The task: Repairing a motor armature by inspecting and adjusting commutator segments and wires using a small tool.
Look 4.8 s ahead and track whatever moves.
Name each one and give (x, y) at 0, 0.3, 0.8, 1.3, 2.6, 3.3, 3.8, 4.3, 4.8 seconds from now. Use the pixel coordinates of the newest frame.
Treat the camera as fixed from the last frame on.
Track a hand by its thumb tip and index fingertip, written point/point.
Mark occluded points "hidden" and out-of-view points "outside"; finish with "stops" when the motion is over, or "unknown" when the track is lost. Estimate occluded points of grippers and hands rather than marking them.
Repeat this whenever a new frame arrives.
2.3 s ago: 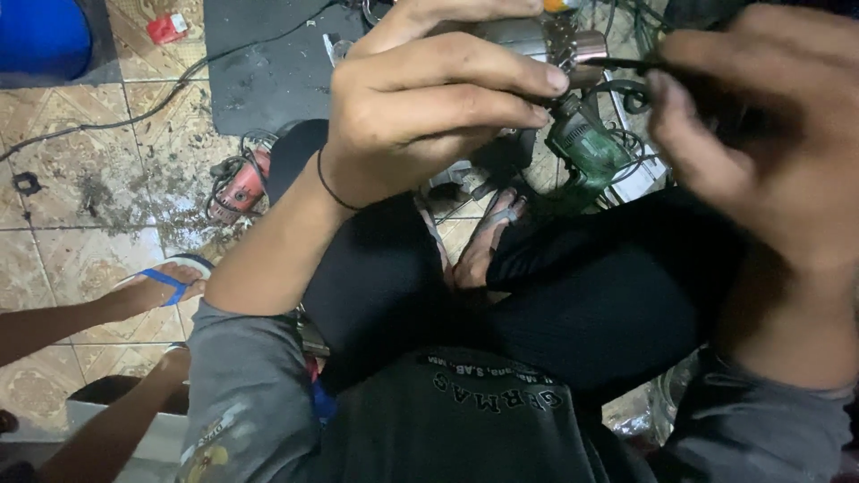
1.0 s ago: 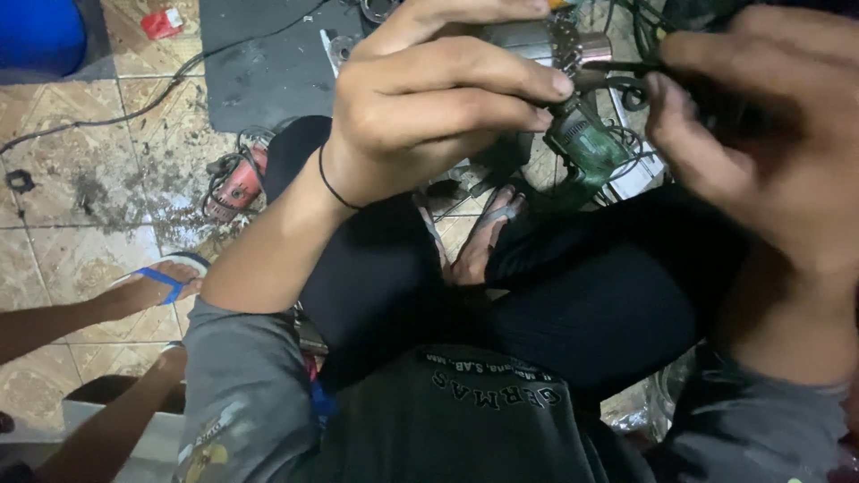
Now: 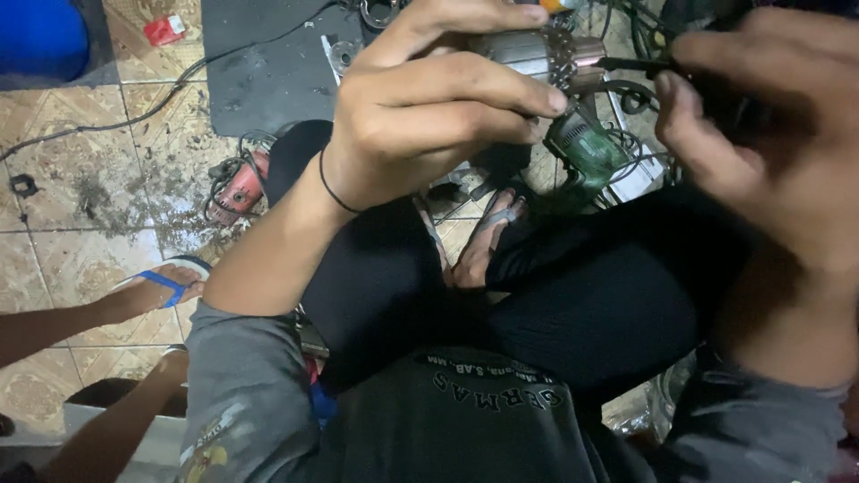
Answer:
metal motor armature with copper commutator: (521, 54) (519, 55) (523, 56) (520, 104) (512, 79) (505, 81) stops
small thin dark blade tool: (644, 66) (630, 67) (633, 67) (647, 82) (665, 59) (648, 66) (646, 69) stops
left hand: (523, 124)/(532, 131) (523, 127)/(528, 135) (529, 126)/(531, 134) (538, 177)/(546, 147) (545, 102)/(547, 26) (537, 106)/(545, 32) (538, 110)/(543, 33) (537, 112)/(540, 24) (535, 111)/(540, 34)
right hand: (661, 99)/(675, 46) (643, 94)/(652, 50) (647, 84)/(656, 52) (577, 159)/(586, 91) (695, 87)/(664, 44) (670, 83)/(658, 48) (663, 77)/(658, 51) (653, 72)/(645, 53) (648, 75)/(646, 59)

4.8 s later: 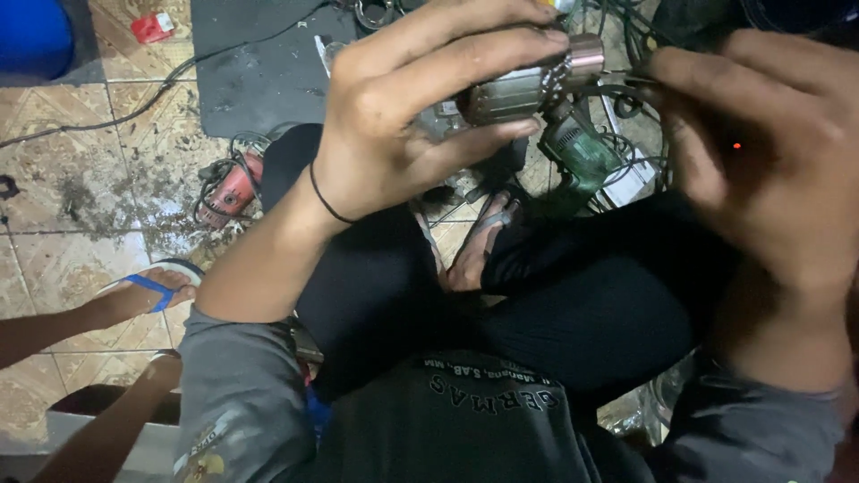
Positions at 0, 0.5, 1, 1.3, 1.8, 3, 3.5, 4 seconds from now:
small thin dark blade tool: (642, 79) (649, 80) (648, 83) (621, 84) (652, 82) (646, 86) (628, 89) (636, 91)
left hand: (539, 120)/(546, 43) (540, 118)/(553, 61) (542, 118)/(559, 63) (546, 115)/(562, 60) (531, 115)/(558, 74) (522, 115)/(557, 81) (532, 125)/(566, 77) (530, 121)/(551, 73)
right hand: (649, 84)/(647, 68) (649, 92)/(650, 68) (651, 81)/(650, 75) (627, 89)/(633, 67) (657, 85)/(665, 73) (646, 88)/(656, 86) (626, 97)/(639, 76) (637, 101)/(644, 79)

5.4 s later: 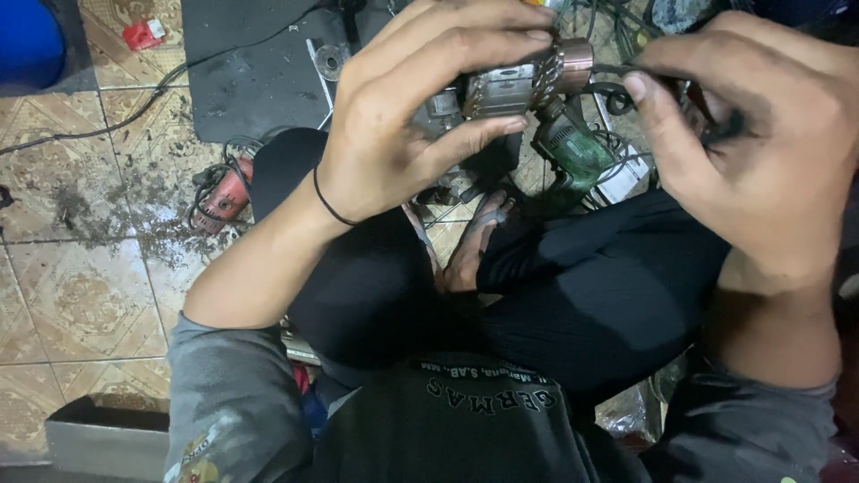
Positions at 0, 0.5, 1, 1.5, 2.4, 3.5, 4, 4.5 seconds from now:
small thin dark blade tool: (628, 71) (606, 73) (607, 70) (626, 67) (615, 72) (620, 78) (621, 78) (638, 88)
left hand: (533, 122)/(534, 45) (535, 124)/(543, 49) (540, 122)/(542, 45) (526, 120)/(530, 66) (539, 125)/(555, 69) (528, 121)/(541, 94) (527, 122)/(540, 95) (523, 127)/(541, 113)
right hand: (627, 74)/(638, 54) (604, 79)/(621, 64) (605, 73)/(624, 61) (627, 71)/(639, 58) (615, 76)/(631, 61) (615, 87)/(636, 70) (617, 91)/(636, 69) (633, 96)/(653, 79)

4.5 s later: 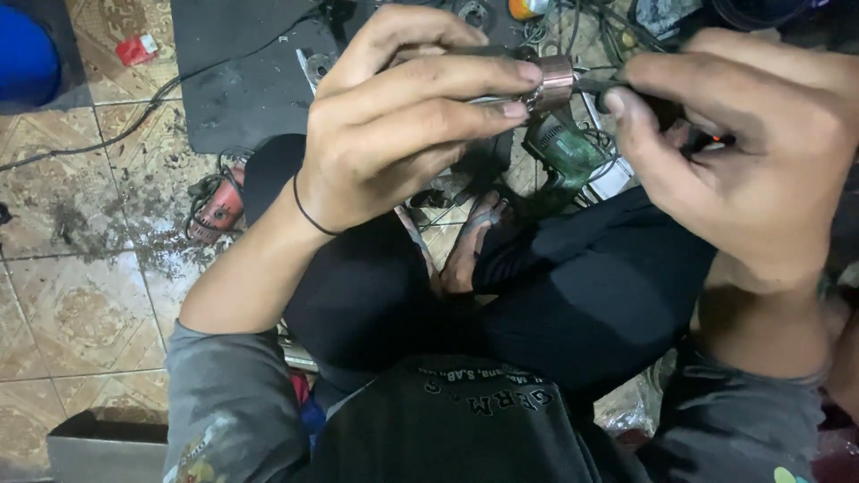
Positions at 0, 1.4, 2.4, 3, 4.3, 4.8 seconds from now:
small thin dark blade tool: (611, 87) (599, 87) (612, 88) (594, 93) (611, 95) (614, 93)
left hand: (495, 127)/(513, 113) (511, 134)/(527, 111) (495, 141)/(520, 129) (497, 152)/(523, 135) (511, 161)/(517, 145) (523, 158)/(526, 144)
right hand: (606, 94)/(625, 78) (596, 93)/(614, 80) (606, 103)/(620, 78) (591, 110)/(604, 82) (606, 109)/(621, 83) (611, 109)/(624, 84)

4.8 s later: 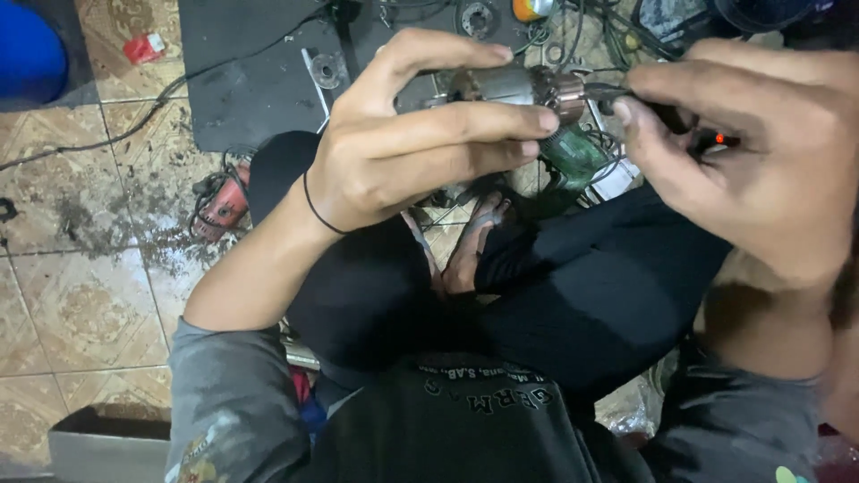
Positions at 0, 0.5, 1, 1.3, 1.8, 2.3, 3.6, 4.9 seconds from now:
metal motor armature with copper commutator: (502, 91) (504, 94) (497, 105) (495, 108) (500, 112) (518, 115) (514, 134) (494, 154)
small thin dark blade tool: (620, 91) (615, 95) (624, 98) (625, 99) (625, 109) (610, 116) (602, 124) hidden
left hand: (530, 154)/(533, 140) (532, 155)/(535, 142) (524, 167)/(521, 162) (519, 165)/(507, 166) (513, 175)/(520, 166) (527, 171)/(532, 164) (518, 195)/(521, 189) (529, 196)/(518, 197)
right hand: (617, 107)/(630, 83) (611, 109)/(625, 88) (618, 116)/(636, 89) (622, 118)/(640, 84) (625, 125)/(641, 89) (604, 136)/(619, 107) (598, 133)/(615, 116) (559, 169)/(562, 111)

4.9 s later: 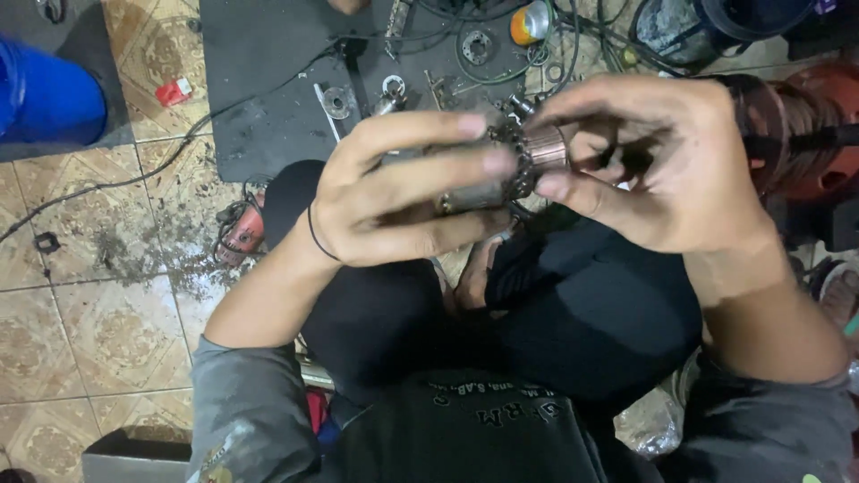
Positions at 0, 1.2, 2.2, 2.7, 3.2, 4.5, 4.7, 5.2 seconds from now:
metal motor armature with copper commutator: (472, 174) (467, 131) (474, 126) (472, 125) (454, 110) (441, 93) stops
small thin dark blade tool: hidden (577, 99) (559, 115) (558, 111) (574, 83) (556, 80) stops
left hand: (504, 212)/(494, 213) (497, 165)/(495, 81) (499, 156)/(503, 83) (502, 151)/(502, 83) (487, 132)/(483, 70) (468, 94)/(466, 54) stops
right hand: (536, 185)/(536, 132) (587, 108)/(592, 93) (569, 115)/(554, 101) (563, 112)/(550, 98) (577, 93)/(576, 73) (556, 75)/(559, 73) stops

